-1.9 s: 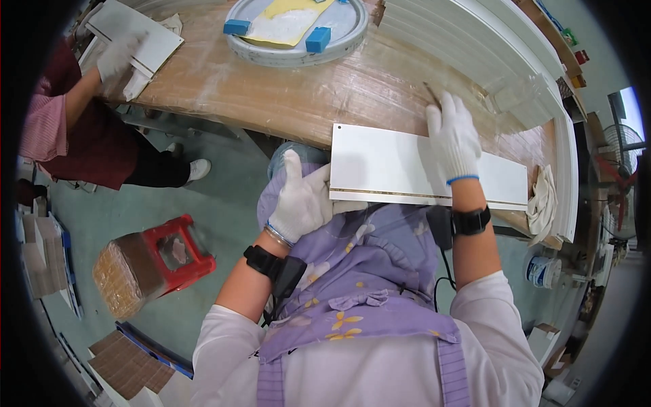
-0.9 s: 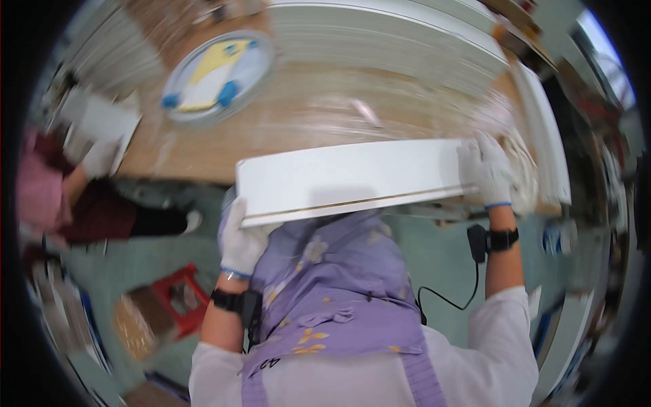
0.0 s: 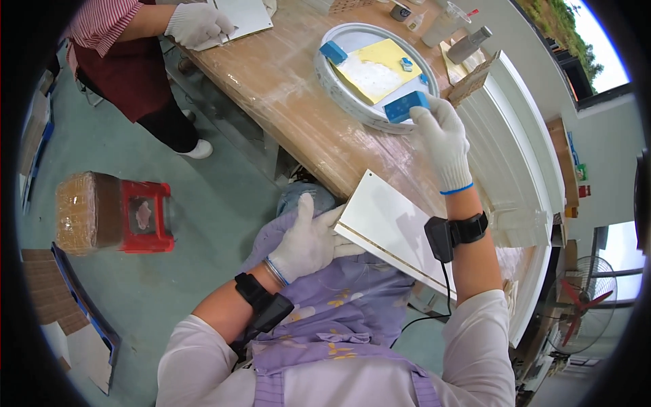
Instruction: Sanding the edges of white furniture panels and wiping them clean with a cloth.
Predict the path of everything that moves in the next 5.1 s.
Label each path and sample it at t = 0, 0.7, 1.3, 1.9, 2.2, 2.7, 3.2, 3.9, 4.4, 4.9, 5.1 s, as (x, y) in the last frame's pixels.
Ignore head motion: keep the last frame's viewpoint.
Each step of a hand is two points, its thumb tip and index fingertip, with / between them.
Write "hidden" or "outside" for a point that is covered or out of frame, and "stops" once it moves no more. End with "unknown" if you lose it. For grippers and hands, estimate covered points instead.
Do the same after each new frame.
white panel with a groove: (422, 242) (428, 241) (426, 240) (423, 238) (422, 237) (416, 240) (408, 260) (408, 259) (414, 246) (410, 237) (408, 235)
blue block: (406, 107) (428, 109) (395, 69) (398, 69) (405, 82) (391, 171) (352, 208) (350, 210) (408, 165) (386, 160) (381, 159)
right hand: (413, 111)/(416, 104) (445, 100)/(433, 95) (387, 65)/(405, 60) (391, 65)/(408, 59) (419, 70)/(413, 77) (397, 170)/(397, 143) (357, 222)/(347, 187) (358, 225)/(342, 193) (411, 179)/(412, 142) (390, 172)/(391, 136) (384, 170)/(384, 135)

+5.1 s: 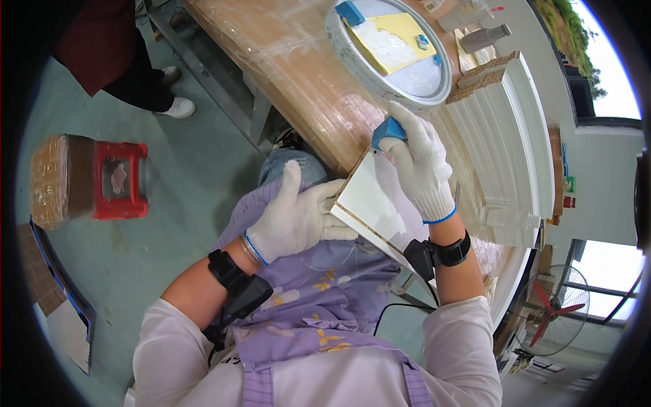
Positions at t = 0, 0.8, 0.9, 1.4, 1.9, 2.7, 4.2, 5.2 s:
white panel with a groove: (407, 219) (406, 220) (407, 221) (412, 227) (400, 233) (383, 219) (389, 222) (392, 228)
blue block: (389, 132) (390, 129) (386, 130) (423, 139) (466, 241) (469, 284) (462, 312) (460, 311)
right hand: (390, 145)/(395, 107) (386, 144)/(392, 105) (384, 144)/(390, 105) (423, 147)/(434, 118) (476, 250)/(472, 238) (475, 296)/(471, 280) (454, 312)/(474, 312) (452, 311)/(472, 313)

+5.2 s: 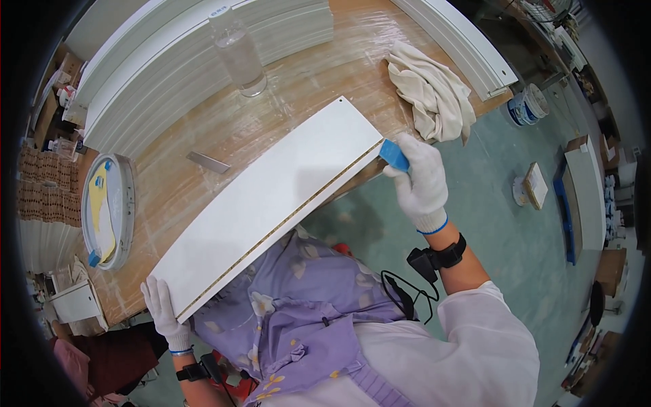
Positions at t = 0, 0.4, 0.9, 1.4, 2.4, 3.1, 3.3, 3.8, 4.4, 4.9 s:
white panel with a groove: (266, 205) (268, 206) (260, 213) (247, 260) (290, 238) stops
blue block: (395, 156) (390, 161) (425, 151) (384, 175) (342, 92) (332, 91) (333, 95) (332, 96) (326, 90) (332, 94)
right hand: (393, 165)/(406, 135) (388, 172)/(396, 141) (433, 155)/(439, 130) (411, 169)/(383, 146) (344, 87)/(343, 68) (331, 92)/(330, 67) (333, 94)/(333, 71) (332, 93)/(334, 74) (325, 92)/(323, 69) (333, 94)/(330, 70)

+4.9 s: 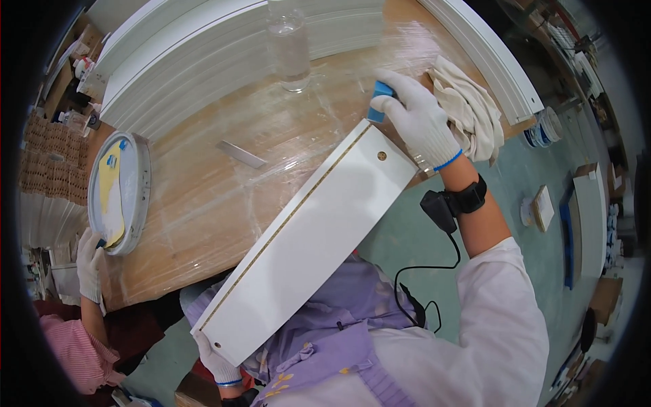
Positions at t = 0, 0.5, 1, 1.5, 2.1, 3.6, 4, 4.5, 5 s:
white panel with a groove: (307, 239) (300, 235) (293, 237) (294, 237) (296, 238) (295, 253) (256, 287) (243, 291) (254, 276)
blue block: (380, 102) (445, 153) (430, 156) (429, 154) (427, 150) (447, 135) (274, 208) (217, 372) (233, 249)
left hand: (195, 333)/(207, 316) (195, 330)/(204, 315) (191, 334)/(202, 316) (192, 332)/(203, 314) (193, 332)/(203, 316) (196, 316)/(212, 301) (183, 334)/(211, 300) (186, 332)/(195, 311) (187, 328)/(207, 293)
right hand: (383, 102)/(380, 77) (447, 157)/(453, 126) (428, 159)/(431, 129) (425, 159)/(429, 128) (425, 154)/(429, 124) (453, 128)/(452, 104) (276, 208)/(260, 177) (212, 366)/(206, 357) (234, 241)/(221, 232)

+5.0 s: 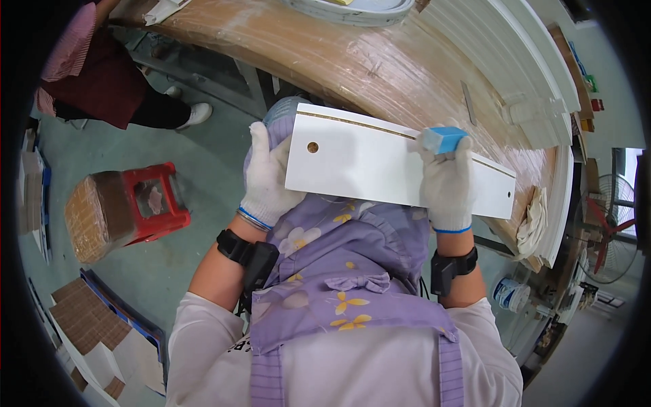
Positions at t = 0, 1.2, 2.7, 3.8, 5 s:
white panel with a groove: (407, 166) (403, 156) (401, 156) (381, 159) (387, 158)
blue block: (445, 139) (295, 191) (282, 180) (317, 76) (310, 77)
left hand: (250, 126)/(318, 126) (265, 123)/(336, 125) (263, 123)/(317, 130) (258, 124)/(336, 125) (262, 123)/(336, 128)
right hand: (471, 143)/(449, 123) (314, 200)/(271, 175) (298, 195)/(258, 163) (321, 74)/(312, 47) (313, 82)/(304, 50)

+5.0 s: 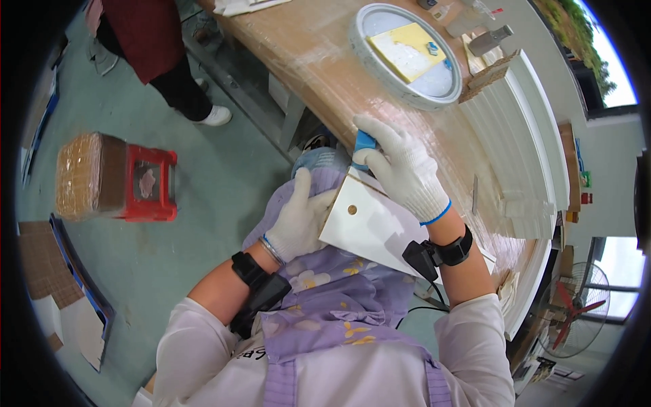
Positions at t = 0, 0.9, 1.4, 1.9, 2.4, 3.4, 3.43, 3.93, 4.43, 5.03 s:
white panel with a groove: (402, 232) (414, 247) (414, 234) (436, 225) (432, 223) (438, 226) (437, 225) stops
blue block: (365, 148) (448, 95) stops
flat metal blade: (475, 194) (472, 192) (489, 205) (465, 240) (452, 257) (439, 215) (432, 215) (422, 217) (431, 216) (433, 213)
left hand: (303, 168)/(363, 192) (313, 187)/(339, 187) (338, 182)/(353, 178) (349, 166)/(363, 161) (344, 165)/(357, 161) (348, 173)/(359, 169) (348, 173)/(359, 169) (345, 175)/(358, 172) stops
right hand: (366, 152)/(367, 119) (468, 182)/(469, 195) (490, 206)/(491, 193) (465, 240)/(467, 231) (445, 258)/(438, 255) (430, 230)/(435, 215) (427, 232)/(431, 216) stops

